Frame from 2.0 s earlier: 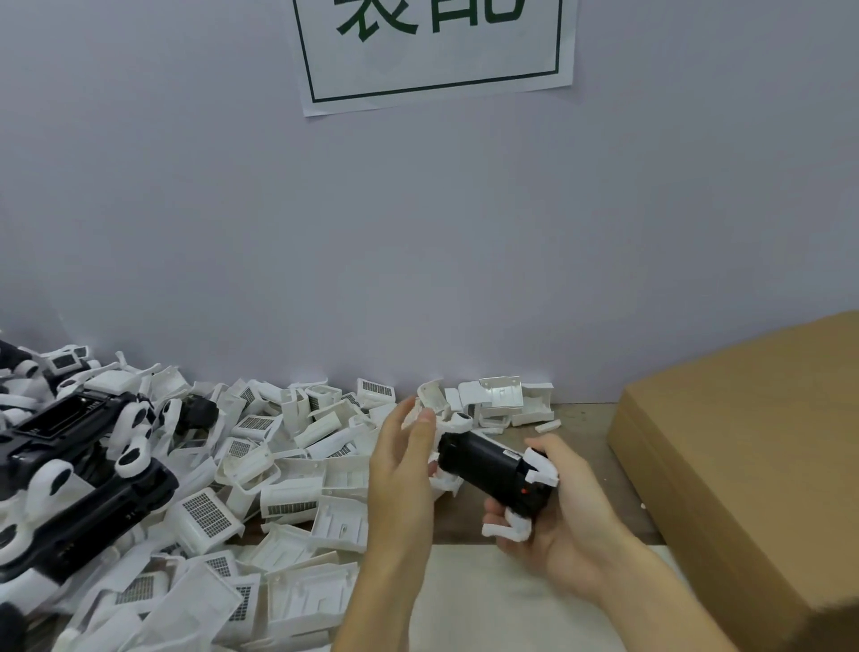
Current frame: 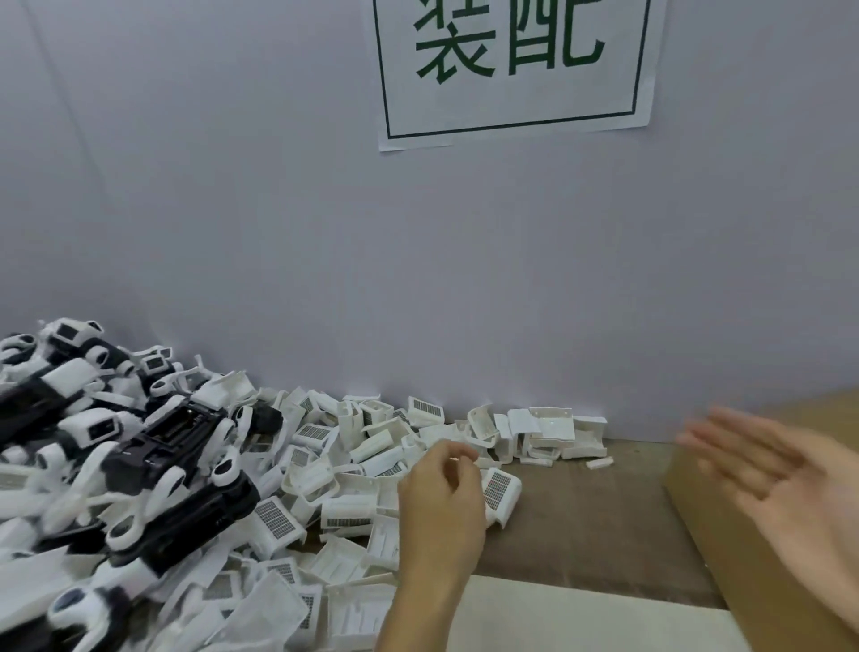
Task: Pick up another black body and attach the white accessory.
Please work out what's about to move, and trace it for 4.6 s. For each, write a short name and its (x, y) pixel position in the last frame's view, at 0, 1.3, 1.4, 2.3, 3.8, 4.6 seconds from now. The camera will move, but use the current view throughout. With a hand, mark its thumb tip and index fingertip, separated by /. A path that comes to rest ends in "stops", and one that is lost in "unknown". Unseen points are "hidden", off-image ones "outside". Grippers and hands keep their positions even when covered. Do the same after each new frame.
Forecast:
black toy body with white legs: (164, 444) (549, 510) (565, 503) (537, 490) (473, 474) (505, 479)
left hand: (459, 456)/(482, 458) (525, 447)/(523, 448) (519, 447)/(507, 436) (524, 449)/(541, 456) (437, 437)/(480, 447) (468, 446)/(517, 459)
right hand: (693, 457)/(632, 443) (495, 523)/(495, 476) (524, 504)/(517, 498) (509, 520)/(518, 514) (584, 472)/(573, 453) (503, 509)/(491, 500)

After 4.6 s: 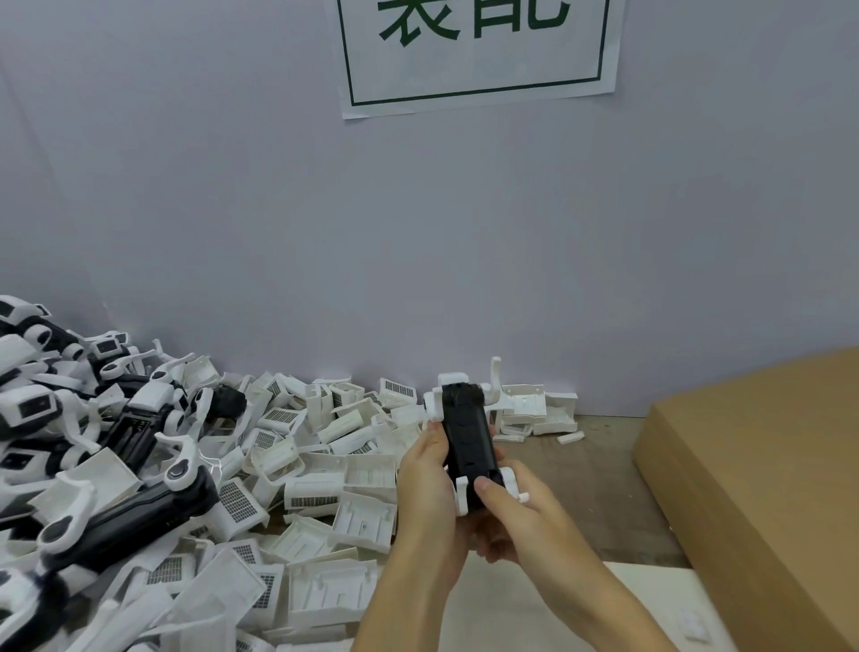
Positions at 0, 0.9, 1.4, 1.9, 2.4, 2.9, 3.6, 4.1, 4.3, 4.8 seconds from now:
black toy body with white legs: (470, 441) (468, 440) (477, 440) (473, 441) (388, 415) (358, 410) (470, 433) (504, 460) (480, 453) (520, 465)
white cover with grille: hidden hidden hidden hidden (433, 494) (433, 494) (576, 458) (509, 449) (481, 444) (519, 465)
left hand: (437, 419)/(487, 430) (436, 419)/(478, 425) (445, 424)/(487, 432) (442, 425)/(481, 431) (405, 393)/(414, 389) (405, 390)/(347, 410) (474, 404)/(477, 395) (522, 425)/(526, 418) (477, 408)/(497, 414) (505, 426)/(531, 436)
right hand: (473, 480)/(460, 471) (469, 486)/(458, 460) (479, 478)/(464, 462) (477, 493)/(461, 469) (492, 493)/(484, 451) (447, 510)/(421, 436) (571, 443)/(573, 457) (505, 448)/(512, 453) (502, 453)/(494, 441) (524, 427)/(507, 442)

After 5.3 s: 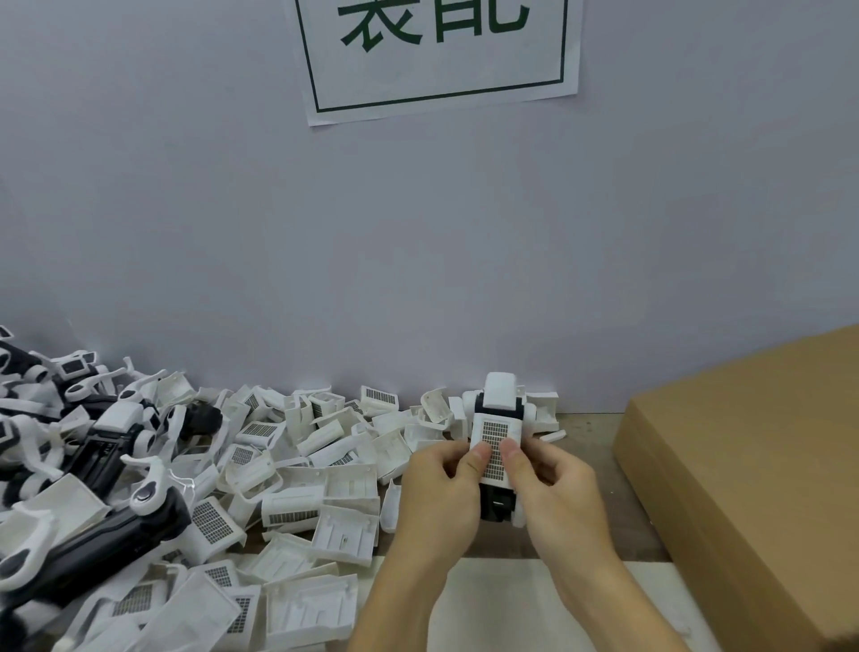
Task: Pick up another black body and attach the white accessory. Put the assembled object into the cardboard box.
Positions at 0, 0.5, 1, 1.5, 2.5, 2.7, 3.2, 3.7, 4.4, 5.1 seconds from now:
black toy body with white legs: (497, 454) (496, 452) (500, 458) (508, 436) (452, 466) (452, 470) (493, 481) hidden hidden hidden
black toy body with white legs: (199, 418) (199, 418) (199, 418) (199, 418) (199, 418) (199, 418) (199, 418) (199, 418) (199, 418) (236, 370)
white cover with grille: (495, 450) (495, 444) (500, 459) (514, 424) (445, 462) (450, 464) hidden hidden hidden hidden
left hand: (482, 435)/(504, 445) (480, 432)/(497, 440) (498, 433)/(516, 438) (461, 423)/(485, 444) (401, 420)/(427, 441) (406, 411)/(420, 435) (476, 445)/(472, 426) (451, 428)/(467, 436) (358, 361)/(359, 361) (243, 356)/(246, 352)
right hand: (501, 435)/(492, 433) (491, 455)/(488, 431) (509, 434)/(496, 434) (505, 455)/(505, 433) (465, 514)/(453, 441) (456, 498)/(446, 432) (498, 484)/(487, 492) (789, 317)/(766, 314) (463, 493)/(443, 498) (464, 492)/(443, 491)

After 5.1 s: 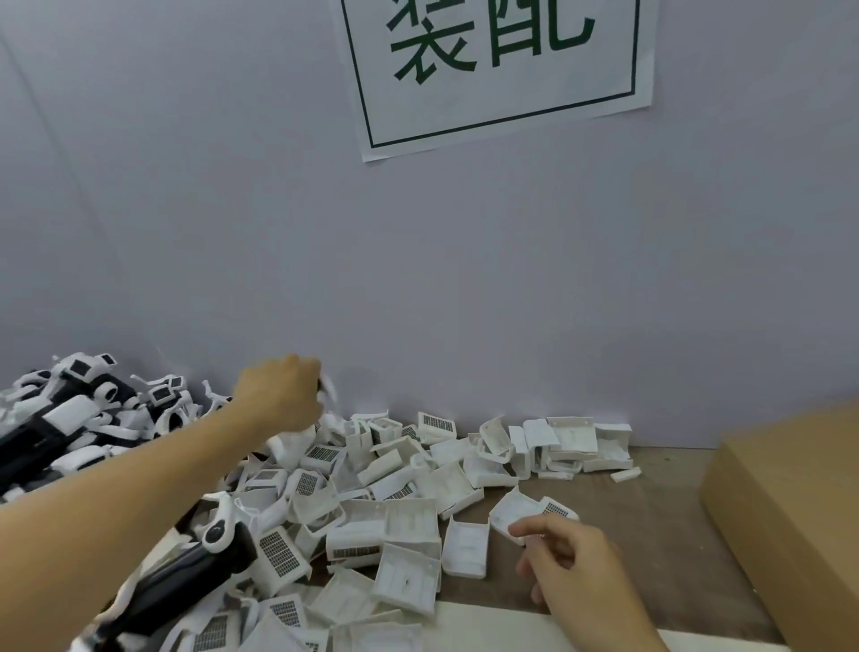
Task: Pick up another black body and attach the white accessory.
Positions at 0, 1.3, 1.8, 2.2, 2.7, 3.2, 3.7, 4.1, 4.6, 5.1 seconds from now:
black toy body with white legs: (298, 403) (488, 503) (510, 497) (559, 511) (532, 499) (467, 502) (491, 488) (487, 493) stops
left hand: (305, 388)/(307, 383) (461, 461)/(501, 470) (524, 485)/(529, 463) (548, 532)/(554, 502) (520, 497)/(540, 487) (452, 451)/(493, 467) (468, 463)/(493, 458) (462, 463)/(492, 461) (465, 461)/(493, 468) (464, 464)/(494, 473)
right hand: (530, 542)/(507, 542) (522, 503)/(503, 497) (496, 549)/(496, 508) (525, 502)/(557, 453) (534, 484)/(567, 443) (534, 523)/(509, 505) (500, 521)/(477, 516) (506, 537)/(483, 550) (497, 523)/(484, 559) (499, 537)/(491, 570)

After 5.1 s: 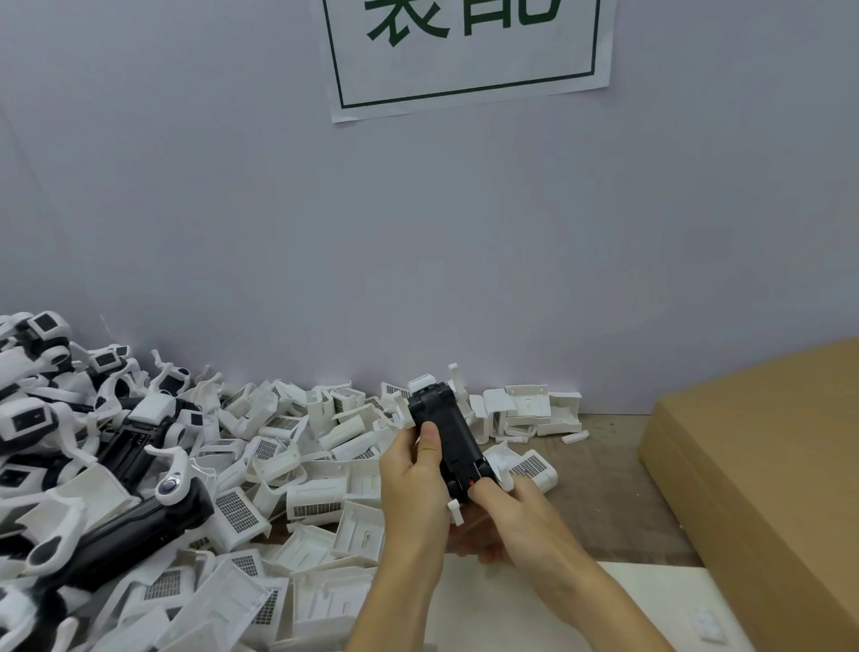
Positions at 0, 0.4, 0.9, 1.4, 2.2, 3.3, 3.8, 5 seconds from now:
black toy body with white legs: (450, 441) (451, 440) (449, 442) (437, 443) (469, 456) (479, 475) (482, 477) (478, 462)
white cover with grille: (502, 461) (502, 461) (502, 461) hidden hidden (517, 441) (498, 461) (478, 448)
left hand: (427, 418)/(455, 425) (428, 420)/(455, 422) (427, 416)/(455, 427) (427, 414)/(429, 416) (438, 408)/(488, 429) (452, 426)/(484, 445) (450, 423)/(487, 440) (473, 421)/(490, 425)
right hand: (458, 482)/(450, 511) (461, 474)/(453, 499) (466, 485)/(457, 509) (466, 469)/(445, 477) (492, 434)/(459, 477) (507, 434)/(514, 407) (482, 458)/(484, 418) (496, 442)/(480, 437)

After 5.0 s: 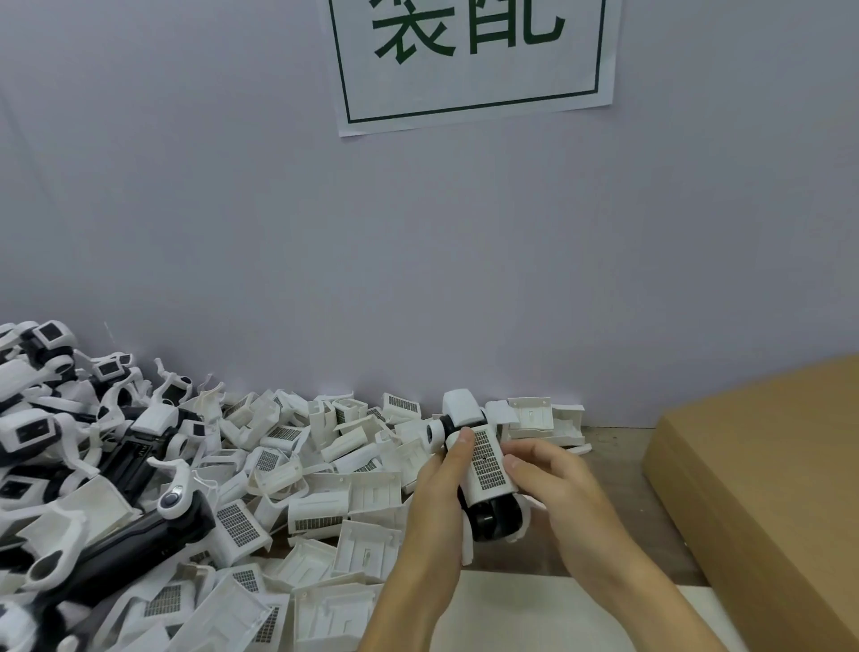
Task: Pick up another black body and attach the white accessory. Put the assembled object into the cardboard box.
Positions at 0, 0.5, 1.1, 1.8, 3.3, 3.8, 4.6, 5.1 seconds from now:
black toy body with white legs: (482, 477) (487, 475) (507, 481) (538, 513) (490, 487) (482, 488) (469, 488) (498, 490)
white cover with grille: (482, 464) (487, 465) (512, 477) (557, 518) (563, 512) hidden hidden hidden
white cover with grille: (536, 493) (536, 493) (536, 493) (536, 493) (536, 493) (536, 493) (525, 488) (566, 495)
left hand: (477, 437)/(493, 439) (478, 431)/(500, 432) (481, 456)/(526, 467) (530, 516)/(527, 484) (467, 464)/(493, 474) unknown
right hand: (500, 457)/(484, 452) (494, 450)/(488, 435) (485, 481)/(493, 458) (522, 543)/(542, 488) (564, 498)/(536, 506) unknown

